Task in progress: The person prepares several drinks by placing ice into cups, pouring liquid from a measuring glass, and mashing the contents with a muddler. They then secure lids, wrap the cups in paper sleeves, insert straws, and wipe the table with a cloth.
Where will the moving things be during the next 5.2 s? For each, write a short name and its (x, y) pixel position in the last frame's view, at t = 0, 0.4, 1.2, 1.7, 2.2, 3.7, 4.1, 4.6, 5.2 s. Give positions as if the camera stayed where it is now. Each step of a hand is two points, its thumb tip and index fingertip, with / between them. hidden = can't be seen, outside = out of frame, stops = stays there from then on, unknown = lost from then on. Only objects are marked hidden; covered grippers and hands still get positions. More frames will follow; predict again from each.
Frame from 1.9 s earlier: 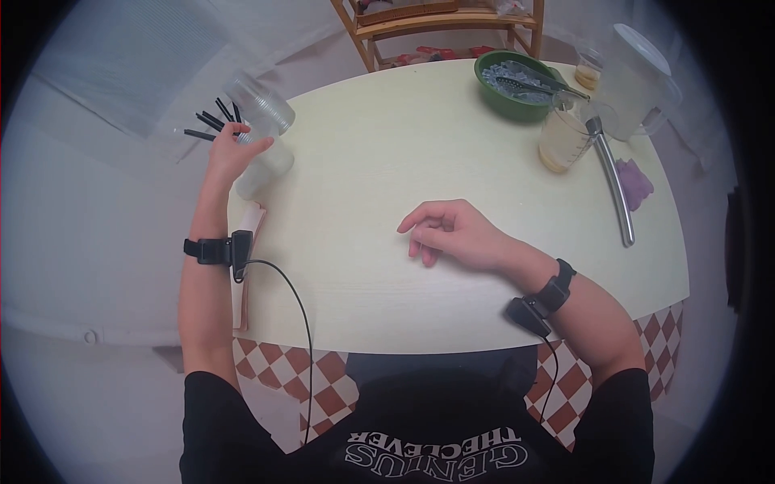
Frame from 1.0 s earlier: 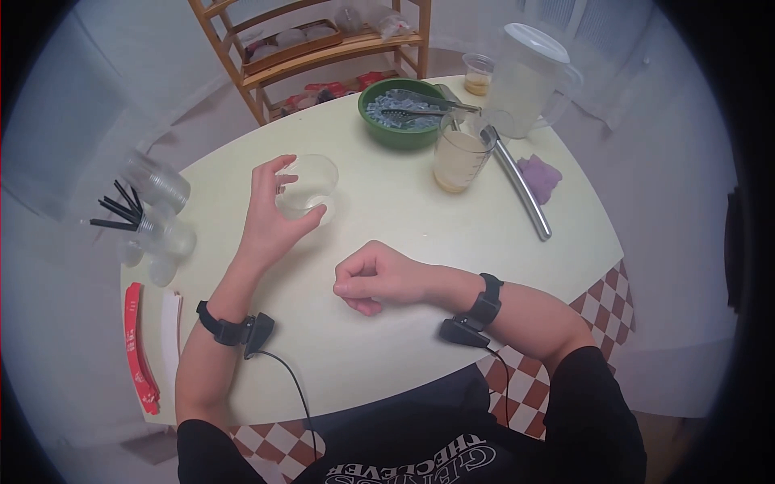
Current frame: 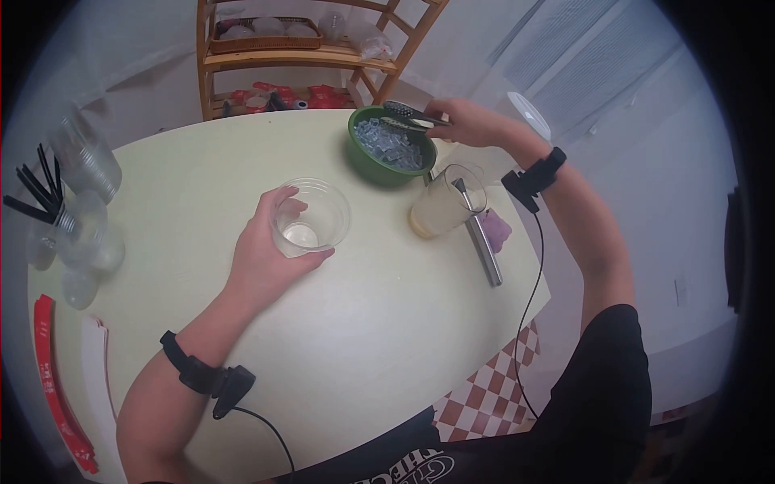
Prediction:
clear plastic cup: (308, 221) (308, 221) (310, 220) (310, 220) (309, 222) (312, 222) (311, 221) (313, 221) (322, 231)
metal ice tongs: (415, 117) (426, 140) (423, 140) (426, 140) (382, 158) (416, 138) (364, 172) (409, 144) (414, 160)
clear ice cubes: hidden hidden hidden hidden (354, 164) (303, 243) (298, 228) (321, 250) (311, 236)
right hand: (431, 136)/(427, 121) (450, 147)/(437, 129) (439, 139)/(425, 127) (444, 142)/(432, 128) (424, 160)/(399, 130) (448, 132)/(436, 123) (406, 166)/(381, 140) (430, 151)/(417, 129) (513, 175)/(516, 143)

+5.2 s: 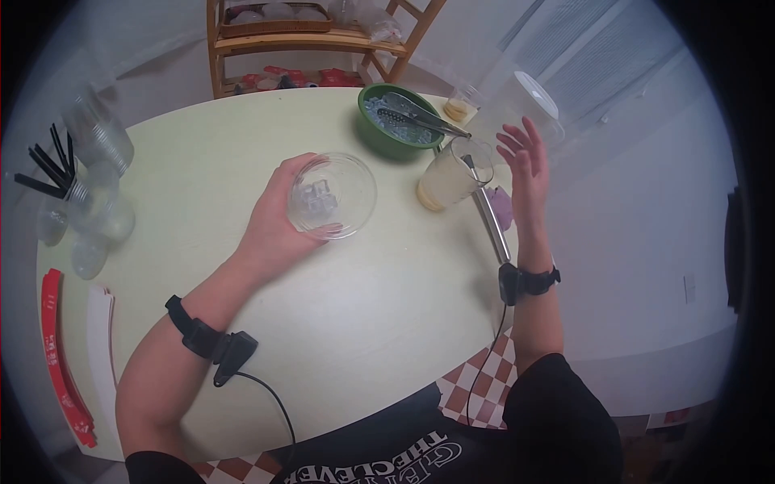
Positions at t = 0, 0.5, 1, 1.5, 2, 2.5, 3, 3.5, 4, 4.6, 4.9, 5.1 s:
measuring glass: (454, 174) (450, 176) (433, 168) (400, 158) (387, 158) (392, 151) (389, 156) (386, 163) (443, 169) (451, 172) stops
clear ice cubes: (317, 201) (327, 218) (323, 220) (324, 222) (322, 222) hidden hidden hidden (330, 219) stops
left hand: (336, 234)/(320, 160) (342, 237)/(327, 166) (342, 242)/(331, 170) (343, 242)/(331, 171) (345, 242)/(330, 172) stops
right hand: (518, 147)/(522, 118) (444, 180)/(466, 142) (417, 197)/(433, 123) (392, 197)/(395, 113) (388, 197)/(381, 110) (393, 189)/(387, 99) (393, 191)/(387, 104) (383, 200)/(390, 109) (449, 159)/(475, 128) (456, 163)/(474, 141) (491, 185)/(496, 193) (484, 219)/(496, 211)

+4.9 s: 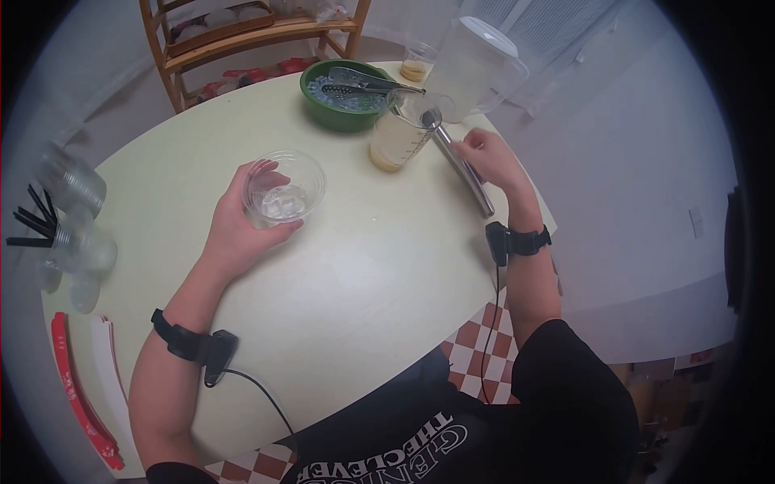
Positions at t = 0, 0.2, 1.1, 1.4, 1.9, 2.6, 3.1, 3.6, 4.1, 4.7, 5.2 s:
steel muddler: (463, 165) (461, 162) (348, 106) (205, 142) (224, 143) (250, 140) (280, 167) (391, 188) (489, 216) (465, 159) (456, 165)
left hand: (294, 225)/(273, 164) (294, 226)/(273, 165) (298, 229)/(276, 165) (299, 228)/(277, 170) (300, 229)/(282, 179) (299, 232)/(283, 178) (300, 228)/(279, 174) stops
right hand: (456, 137)/(464, 145) (458, 174)/(469, 165) (430, 60)/(390, 37) (220, 142)/(232, 146) (206, 163)/(247, 182) (227, 149)/(265, 171) (240, 169)/(288, 190) (392, 165)/(368, 166) (529, 222)/(480, 201) (470, 175)/(453, 163) (464, 181)/(440, 161)

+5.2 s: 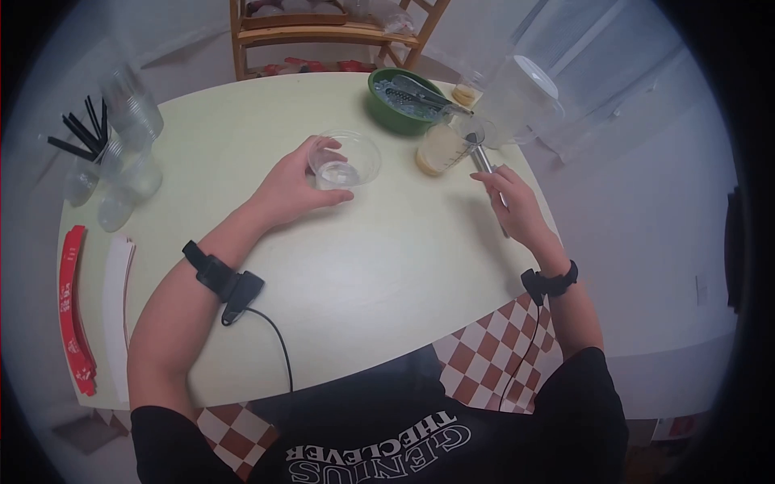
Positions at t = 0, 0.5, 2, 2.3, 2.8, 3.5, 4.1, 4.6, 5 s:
clear plastic cup: (343, 163) (345, 168) (335, 181) (353, 187) (344, 187) (334, 188) (341, 184) (348, 184) (361, 193)
clear plastic lid: hidden hidden (84, 196) (303, 182) (334, 171) (335, 172) (335, 168) (338, 170) (353, 175)
red and white paper sleeve: (115, 311) (115, 311) (115, 311) (115, 311) (115, 311) (115, 311) (115, 311) (114, 310) (120, 281)
clear ice cubes: (337, 175) (339, 181) (330, 192) (342, 202) hidden hidden hidden hidden hidden
left hand: (348, 197)/(337, 147) (299, 212)/(289, 163) (104, 210)/(77, 198) (320, 217)/(300, 165) (329, 188)/(321, 148) (327, 184)/(307, 145) (146, 254)/(129, 237) (129, 294)/(104, 266) (136, 273)/(118, 224)
right hand: (494, 196)/(476, 175) (339, 199)/(369, 128) (325, 217)/(343, 140) (364, 187)/(358, 130) (359, 177)/(347, 155) (350, 182)/(352, 157) (349, 186)/(358, 161) (346, 196)/(355, 162) (392, 185)/(391, 161)

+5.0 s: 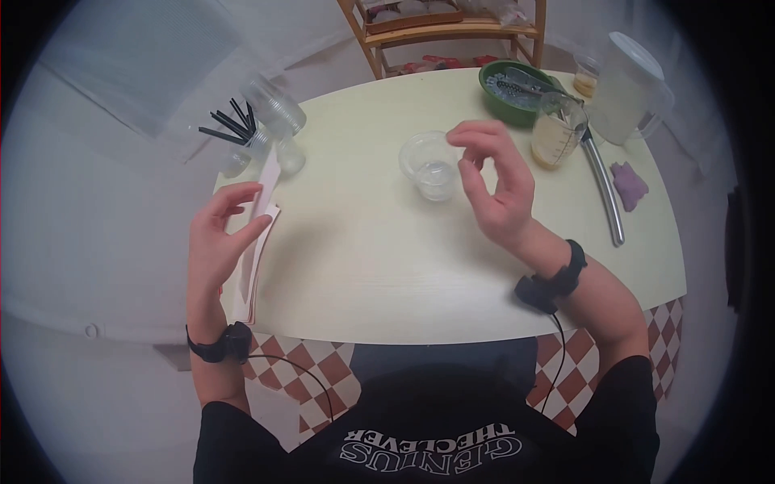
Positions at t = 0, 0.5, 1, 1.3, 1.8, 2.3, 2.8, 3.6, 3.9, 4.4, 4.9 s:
clear plastic cup: (432, 167) (432, 167) (432, 167) (432, 167) (432, 167) (432, 167) (432, 167) (417, 135) (405, 151) (416, 134) (424, 133)
clear plastic lid: (431, 156) (431, 156) (431, 156) (431, 156) (431, 156) (431, 156) (431, 156) (426, 123) (410, 144) (424, 115) (431, 115)
red and white paper sleeve: (257, 230) (389, 75) (404, 112) (389, 149) (402, 155) (388, 114) (337, 101) (416, 159) (407, 160) (414, 156) (416, 153)
left hand: (263, 220)/(254, 187) (325, 110)/(389, 67) (308, 60)/(361, 74) (393, 96)/(401, 108) (406, 101)/(407, 102) (410, 110)/(394, 52) (364, 100)/(329, 63) (442, 187)/(433, 138) (438, 183)/(432, 134) (432, 190)/(424, 122) (441, 180)/(419, 112)
right hand: (464, 166)/(453, 143) (577, 15)/(549, 6) (531, 35)/(504, 33) (422, 136)/(429, 127) (411, 151)/(420, 142) (420, 123)/(434, 112) (402, 178)/(401, 123) (426, 151)/(395, 104) (416, 167)/(384, 121) (427, 137)/(405, 90) (417, 145)/(405, 98)

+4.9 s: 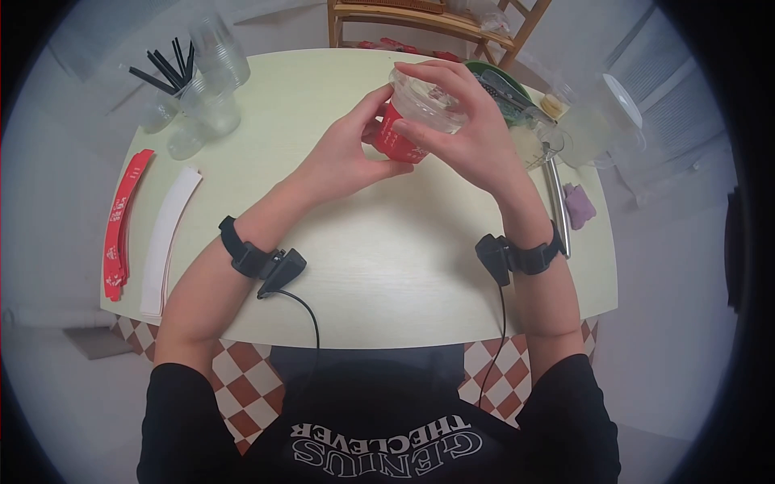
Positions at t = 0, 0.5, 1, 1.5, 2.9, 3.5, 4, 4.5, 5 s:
clear plastic cup: (418, 115) (370, 100) (309, 51) (284, 48) stops
clear plastic lid: (429, 98) (372, 92) (310, 40) (285, 40) stops
red and white paper sleeve: (401, 136) (360, 122) (307, 63) (281, 60) (289, 64) stops
black straw: hidden hidden hidden hidden (168, 44) (279, 21) (281, 29) stops
left hand: (412, 170)/(402, 90) (388, 141)/(365, 86) (331, 67)/(295, 44) (307, 60)/(266, 52) (168, 35)/(163, 35) (277, 14)/(273, 11) (227, 29)/(228, 16) (221, 94)/(203, 70) (221, 96)/(204, 72)
right hand: (401, 126)/(403, 70) (366, 141)/(419, 57) (383, 143)/(390, 108) (381, 147)/(382, 119) (382, 148)/(380, 125) stops

